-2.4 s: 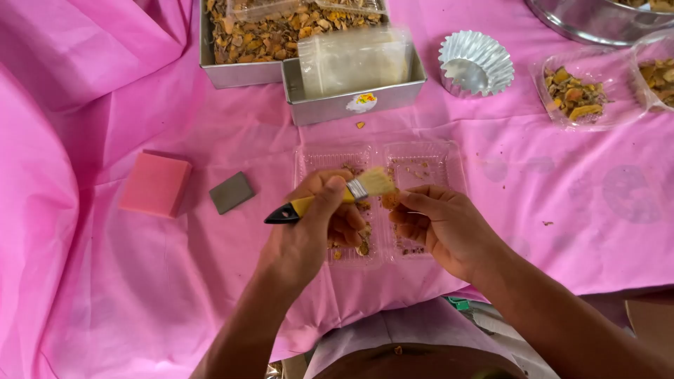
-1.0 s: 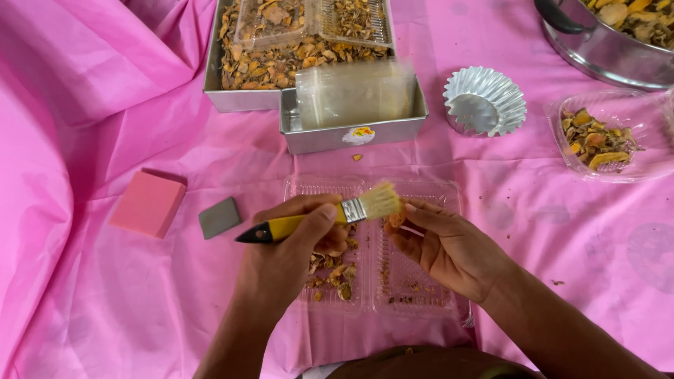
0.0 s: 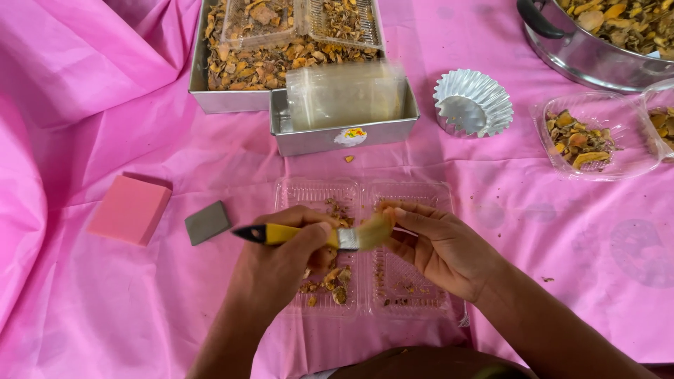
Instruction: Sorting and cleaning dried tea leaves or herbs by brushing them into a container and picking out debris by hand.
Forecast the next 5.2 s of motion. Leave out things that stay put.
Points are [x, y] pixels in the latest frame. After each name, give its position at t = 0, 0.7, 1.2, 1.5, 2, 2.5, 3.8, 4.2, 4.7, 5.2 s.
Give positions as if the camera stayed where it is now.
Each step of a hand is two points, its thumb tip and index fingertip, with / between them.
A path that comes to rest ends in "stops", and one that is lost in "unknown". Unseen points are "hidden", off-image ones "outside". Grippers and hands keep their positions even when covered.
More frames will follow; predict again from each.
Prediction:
yellow-handled paintbrush: [314, 236] [300, 226] [301, 229] [295, 238] [296, 227] [306, 234] [364, 224] [371, 225] stops
clear plastic clamshell container with dried herbs: [363, 247] [363, 247] [363, 247] [363, 247] [363, 247] [363, 243] [441, 224] [450, 226] [459, 228] [464, 234]
round orange dried herb slice: [388, 216] [385, 220] [379, 219] [369, 224] [455, 188] hidden hidden hidden hidden hidden
left hand: [326, 230]/[340, 237] [305, 219]/[326, 212] [309, 221]/[326, 217] [306, 232]/[317, 238] [314, 228]/[308, 201] [318, 241]/[316, 219] [376, 249]/[374, 211] [381, 245]/[381, 211] [377, 245]/[377, 213] [376, 247]/[376, 215]
right hand: [400, 215]/[383, 208] [393, 214]/[378, 210] [393, 220]/[374, 206] [378, 221]/[364, 213] [470, 189]/[455, 184] [463, 208]/[455, 194] [554, 186]/[546, 173] [564, 185]/[556, 173] [539, 208]/[534, 193] [514, 208]/[501, 189]

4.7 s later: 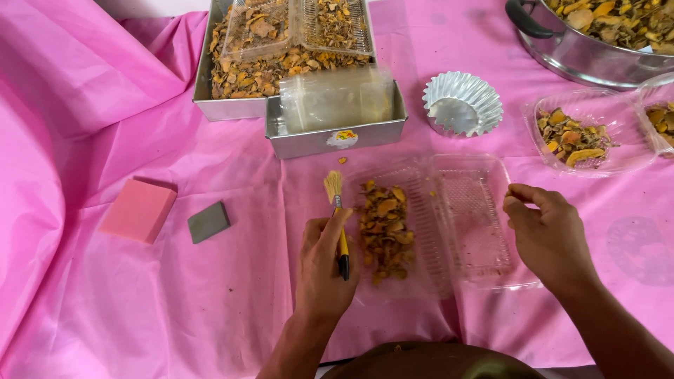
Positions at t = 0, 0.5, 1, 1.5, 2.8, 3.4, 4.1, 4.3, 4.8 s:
yellow-handled paintbrush: [339, 224] [340, 227] [349, 222] [291, 226] [282, 250] [296, 239] [289, 228] [282, 237] [285, 229]
clear plastic clamshell container with dried herbs: [434, 227] [437, 232] [441, 233] [398, 240] stops
round orange dried herb slice: hidden hidden [454, 210] [426, 217] [349, 221] [355, 223] [360, 225] [362, 225] [394, 230]
left hand: [349, 243]/[348, 211] [348, 245]/[348, 213] [366, 246]/[357, 208] [313, 246]/[297, 213] [284, 239]/[297, 254] [292, 232]/[304, 239] [287, 220]/[298, 229] [279, 229]/[289, 239] [283, 223]/[294, 230]
right hand: [509, 206]/[507, 192] [483, 205]/[472, 188] [468, 209]/[453, 202] [437, 224]/[425, 210] [365, 229]/[349, 215] [379, 222]/[366, 215] [375, 222]/[360, 208] [371, 223]/[364, 210] [417, 231]/[419, 219]

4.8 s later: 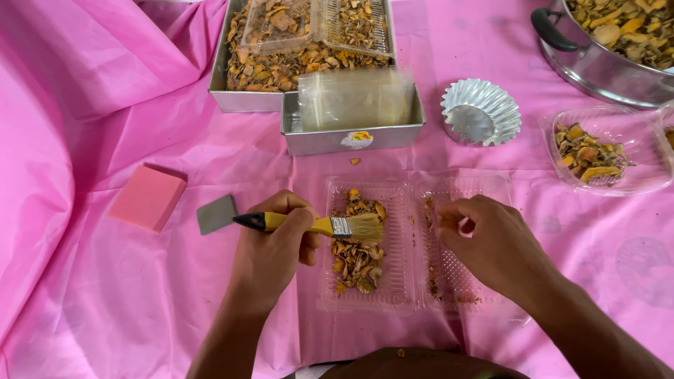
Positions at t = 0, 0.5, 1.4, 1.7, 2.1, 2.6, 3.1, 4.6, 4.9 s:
yellow-handled paintbrush: [309, 224] [308, 226] [303, 226] [303, 233] [308, 230] [312, 233] [317, 233] [325, 223] [324, 230]
round orange dried herb slice: [417, 231] [449, 237] [449, 237] [449, 237] hidden hidden hidden hidden hidden
brownish-orange dried herb slice: hidden hidden hidden [371, 219] [380, 209] [381, 215] [384, 226] hidden [396, 216]
left hand: [307, 219]/[317, 226] [309, 222]/[316, 228] [304, 224]/[315, 229] [303, 225]/[310, 234] [309, 222]/[318, 229] [313, 226]/[323, 233] [321, 223]/[328, 234] [324, 212]/[333, 221] [327, 222]/[335, 231]
right hand: [438, 233]/[440, 221] [373, 260]/[372, 238] [368, 250]/[366, 244] [378, 232]/[373, 231] [384, 221]/[377, 212] [396, 217]/[387, 211] [390, 231]/[382, 230] [407, 215]/[393, 207] [409, 209]/[398, 204]

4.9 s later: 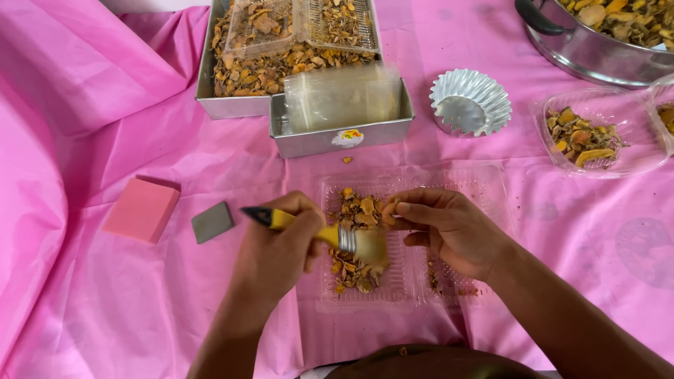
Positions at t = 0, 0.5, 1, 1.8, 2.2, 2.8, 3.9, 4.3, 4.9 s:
yellow-handled paintbrush: [316, 232] [321, 216] [326, 235] [343, 229] [333, 224] [336, 213] [347, 221] [333, 223] [328, 225]
brownish-orange dried herb slice: [390, 214] [399, 217] [399, 220] [412, 210] [409, 207] [416, 206] [413, 197] [408, 209] [479, 216]
left hand: [319, 223]/[326, 232] [320, 207]/[332, 211] [328, 218]/[339, 231] [345, 218]/[359, 228] [334, 210]/[344, 220] [332, 196]/[341, 209] [349, 209]/[356, 221] [335, 206]/[342, 220] [325, 211]/[330, 225]
right hand: [402, 207]/[392, 202] [412, 214]/[400, 207] [413, 214]/[398, 210] [427, 208]/[412, 202] [430, 202]/[420, 195] [424, 201]/[422, 204] [426, 205]/[414, 189] [421, 211]/[412, 195] [482, 228]/[477, 215]

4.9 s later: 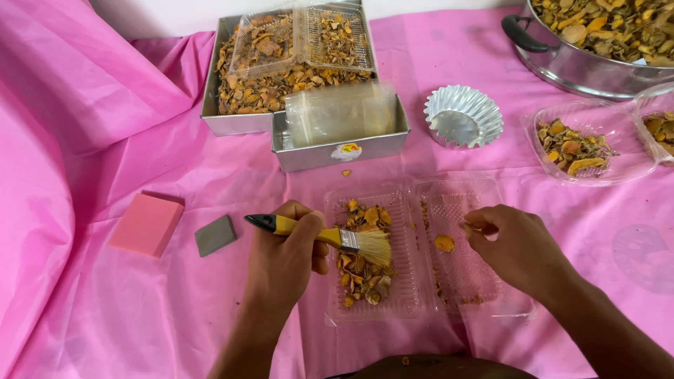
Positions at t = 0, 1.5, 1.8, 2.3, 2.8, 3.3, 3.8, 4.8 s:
yellow-handled paintbrush: [319, 235] [313, 243] [303, 237] [309, 231] [317, 241] [327, 237] [318, 228] [330, 239]
small orange dried herb slice: hidden [377, 232] [377, 231] [384, 236] [394, 227] [397, 222] [397, 227] [403, 234]
left hand: [317, 221]/[322, 235] [316, 228]/[319, 243] [302, 222]/[309, 236] [303, 217]/[311, 230] [317, 223]/[324, 242] [328, 222]/[336, 233] [307, 207]/[325, 221] [326, 217]/[335, 234]
right hand: [470, 237]/[465, 224] [383, 231]/[377, 235] [385, 232]/[380, 230] [393, 237]/[383, 229] [408, 229]/[396, 219] [410, 231]/[392, 219] [409, 230]/[393, 220] [408, 232]/[404, 228]

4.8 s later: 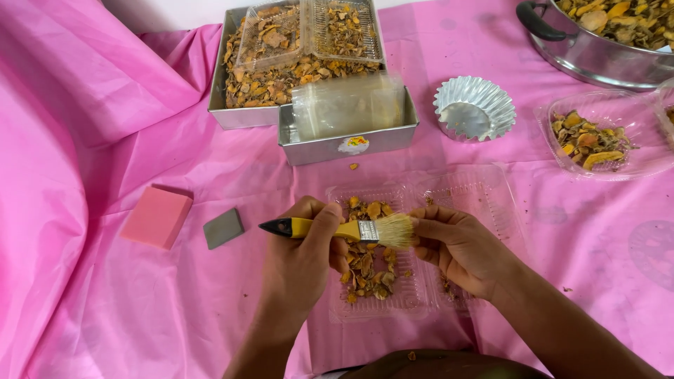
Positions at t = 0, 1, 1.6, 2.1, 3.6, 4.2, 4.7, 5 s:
yellow-handled paintbrush: [337, 230] [324, 215] [336, 233] [310, 214] [314, 224] [332, 225] [330, 239] [334, 237]
small orange dried herb slice: [413, 226] [403, 218] [452, 225] hidden hidden hidden hidden hidden
left hand: [333, 207]/[343, 225] [316, 197]/[328, 214] [334, 213]/[340, 230] [303, 196]/[313, 212] [303, 227]/[310, 241] [331, 207]/[339, 226] [328, 222]/[337, 239] [332, 218]/[340, 237]
right hand: [418, 224]/[414, 220] [414, 218]/[403, 207] [451, 235]/[452, 220] [385, 262]/[371, 248] [389, 231]/[386, 233] [407, 222]/[400, 221] [409, 227]/[402, 232] [411, 232]/[405, 234]

